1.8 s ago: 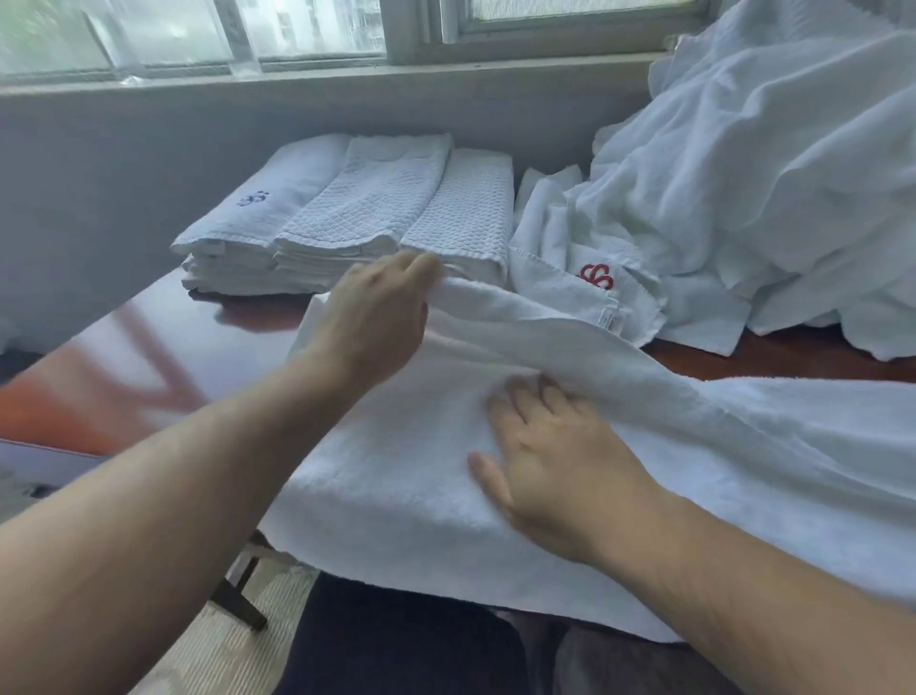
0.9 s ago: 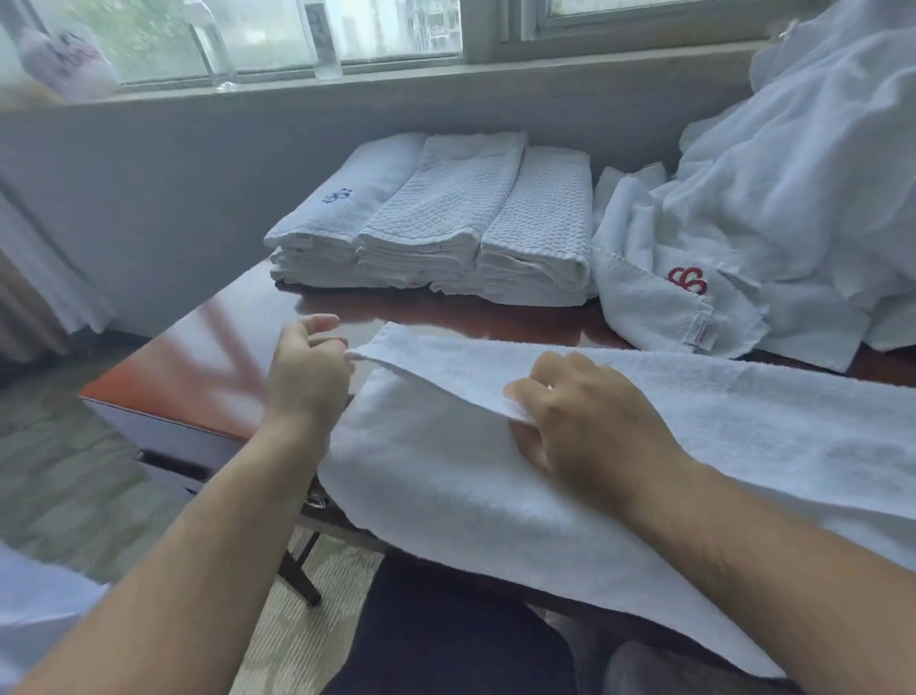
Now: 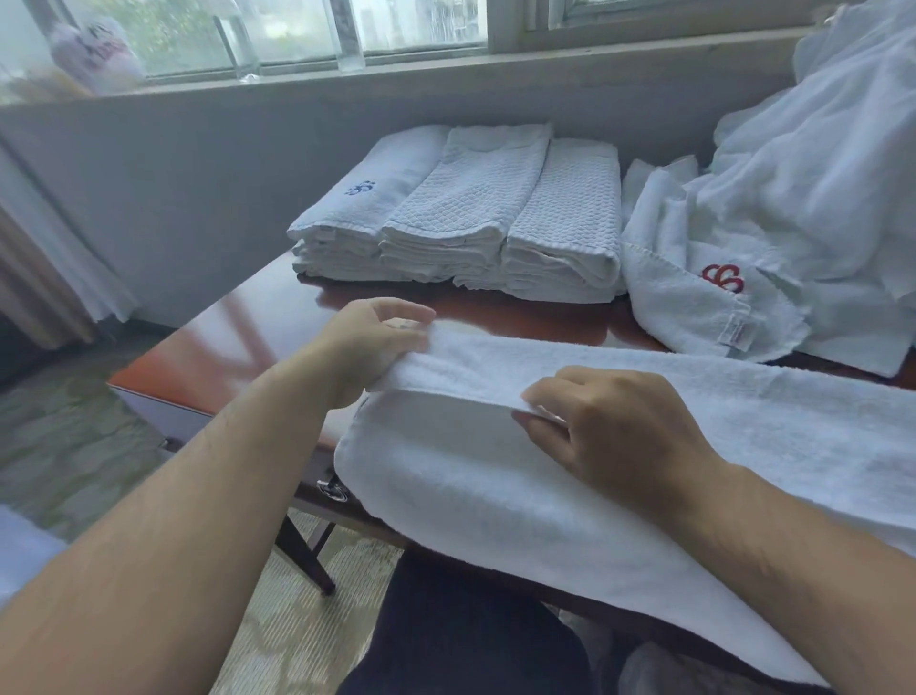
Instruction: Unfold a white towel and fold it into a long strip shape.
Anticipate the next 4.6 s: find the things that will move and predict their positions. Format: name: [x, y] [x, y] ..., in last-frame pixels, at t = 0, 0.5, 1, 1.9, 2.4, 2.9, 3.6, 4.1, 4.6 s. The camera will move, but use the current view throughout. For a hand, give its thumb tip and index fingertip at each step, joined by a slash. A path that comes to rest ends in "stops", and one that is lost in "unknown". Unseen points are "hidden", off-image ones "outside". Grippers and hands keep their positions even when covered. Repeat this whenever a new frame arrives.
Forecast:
white towel with red flower logo: [708, 466] [705, 464] [772, 510] [755, 503] [742, 494] [756, 494] [789, 490] [809, 472] [853, 490]
left hand: [429, 347]/[437, 319] [427, 361]/[422, 342] [778, 413]/[792, 373] outside outside outside outside outside outside
right hand: [523, 414]/[552, 423] [550, 438]/[539, 439] outside outside outside outside outside outside outside

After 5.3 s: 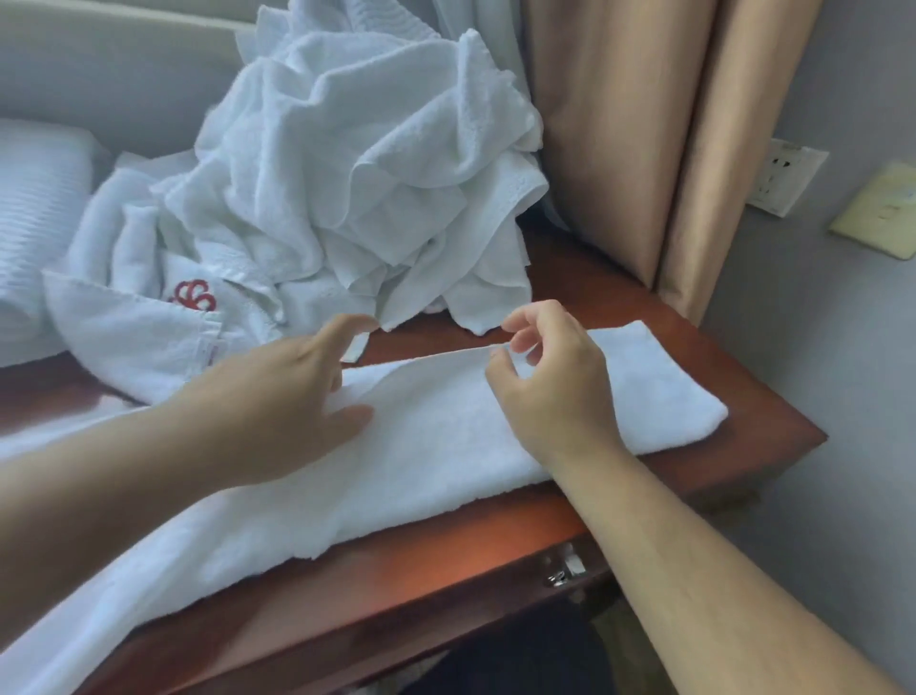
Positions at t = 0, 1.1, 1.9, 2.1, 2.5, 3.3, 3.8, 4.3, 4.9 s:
white towel with red flower logo: [243, 494] [161, 527] [187, 501] [182, 503] [182, 503] [160, 519] [216, 488] [227, 486] [241, 484]
left hand: [378, 403]/[378, 315] outside outside outside outside outside outside outside outside
right hand: [502, 350]/[508, 330] outside outside outside outside outside outside outside outside/[101, 448]

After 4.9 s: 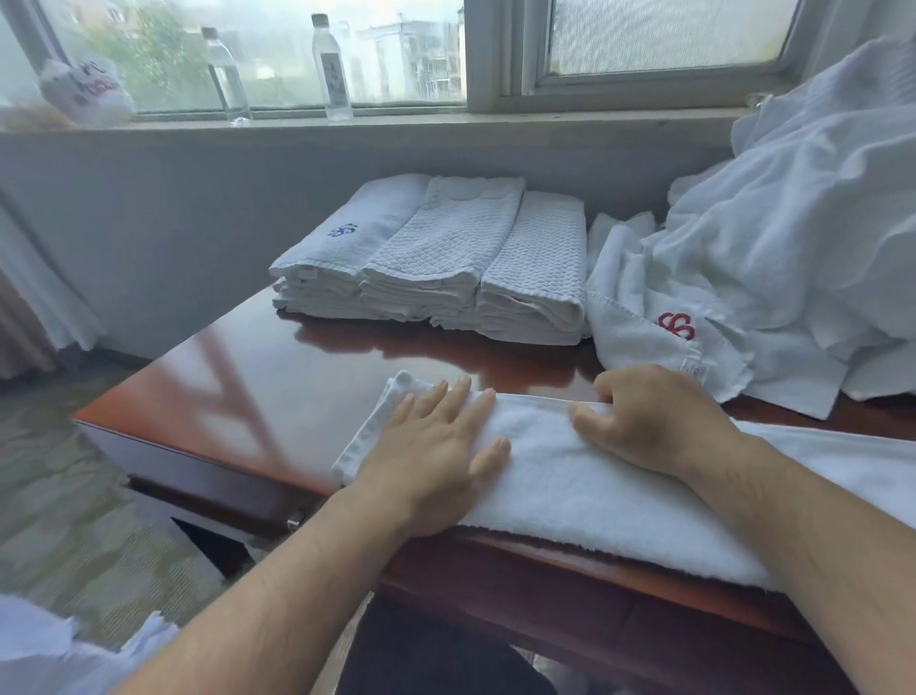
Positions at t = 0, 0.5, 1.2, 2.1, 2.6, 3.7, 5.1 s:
white towel with red flower logo: [744, 487] [729, 497] [709, 491] [659, 478] [716, 487] [718, 486] outside
left hand: [502, 437]/[490, 385] [681, 425]/[671, 380] [831, 425]/[812, 415] [863, 448]/outside [573, 432]/[562, 382] [417, 389]/[408, 395] outside
right hand: [574, 403]/[615, 417] [732, 405]/[783, 440] [913, 420]/outside outside [669, 435]/[716, 393] [546, 439]/[572, 385] outside

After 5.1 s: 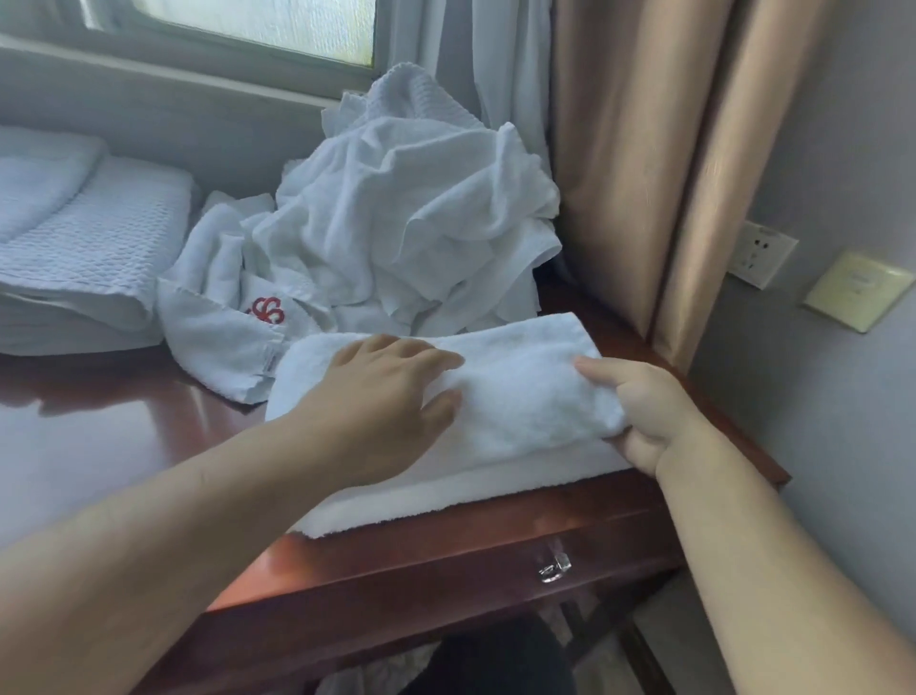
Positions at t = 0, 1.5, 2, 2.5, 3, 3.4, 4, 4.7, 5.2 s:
white towel with red flower logo: [458, 423] [467, 438] [427, 445] [361, 481] outside outside [90, 185] [141, 232] [146, 235]
left hand: [461, 387]/[465, 349] [393, 429]/[405, 375] [267, 383]/[281, 358] [137, 478]/[171, 490] outside outside outside/[25, 208] [39, 209]/[42, 232] [55, 211]/[13, 189]
right hand: [569, 365]/[552, 375] [506, 388]/[530, 367] [249, 564]/[301, 427] [214, 578]/[221, 492] outside outside outside/[129, 8] [162, 159]/[177, 187] [198, 161]/[206, 182]

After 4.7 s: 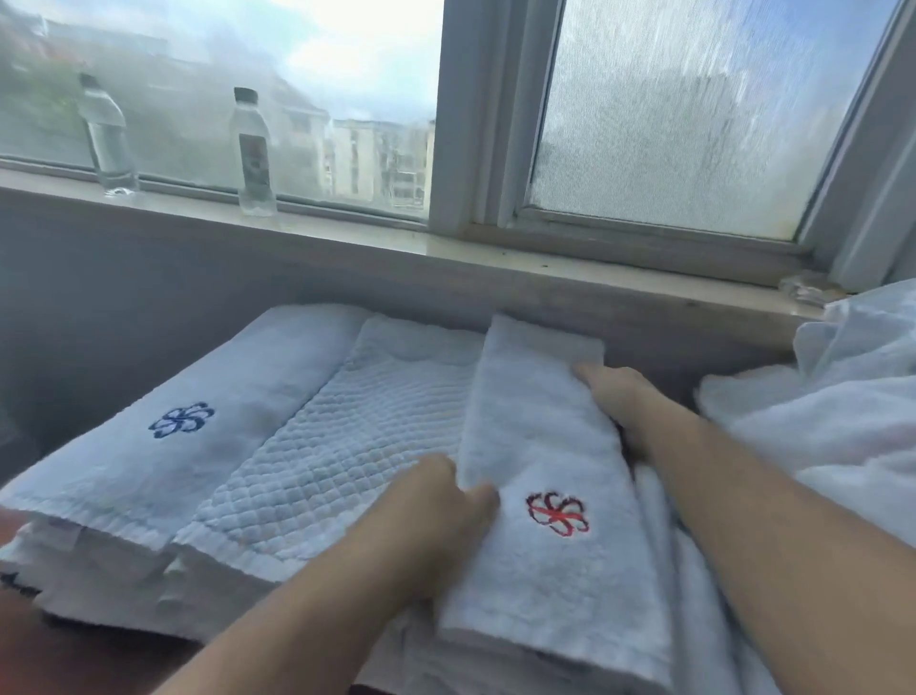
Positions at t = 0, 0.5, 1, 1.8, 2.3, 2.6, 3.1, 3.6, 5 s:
white towel with red flower logo: [547, 480] [554, 487] [560, 489] stops
white towel with red flower logo and tag: [694, 602] [694, 602] [694, 602] [694, 602] [694, 602] [694, 602] [690, 660] outside outside
left hand: [485, 478]/[471, 495] [509, 495]/[458, 438] [584, 553]/[514, 429] [573, 612]/[503, 488] outside outside/[841, 662] outside outside outside
right hand: [561, 370]/[561, 395] [600, 374]/[597, 395] [526, 360]/[522, 350] [560, 483]/[555, 469] outside outside outside outside outside

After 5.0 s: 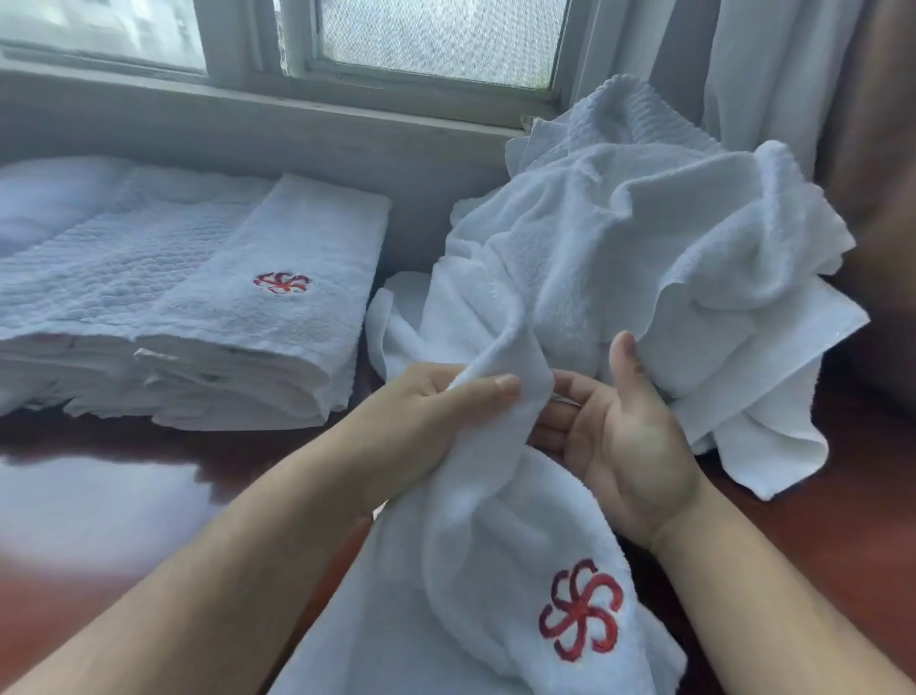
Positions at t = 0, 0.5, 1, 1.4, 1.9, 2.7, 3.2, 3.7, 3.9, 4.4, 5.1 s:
white towel with red flower logo and tag: [479, 509] [478, 512] [440, 657] [427, 678] [461, 658] [630, 670] outside outside [507, 660] outside outside
left hand: [513, 382]/[557, 407] [497, 327]/[521, 364] [518, 687]/[486, 655] outside/[449, 688] [419, 651]/[528, 604] [357, 604]/[336, 626] [233, 404]/[320, 440] [183, 490]/[183, 410] [166, 641]/[188, 582] outside [177, 625]/[207, 558]
right hand: [622, 335]/[510, 375] [598, 337]/[500, 366] [481, 329]/[453, 385] [541, 407]/[534, 419] [643, 502]/[628, 503] [483, 594]/[508, 637] [478, 497]/[512, 405] [293, 615]/[313, 539] [311, 586]/[343, 499] outside/[254, 556] [355, 627]/[297, 604]

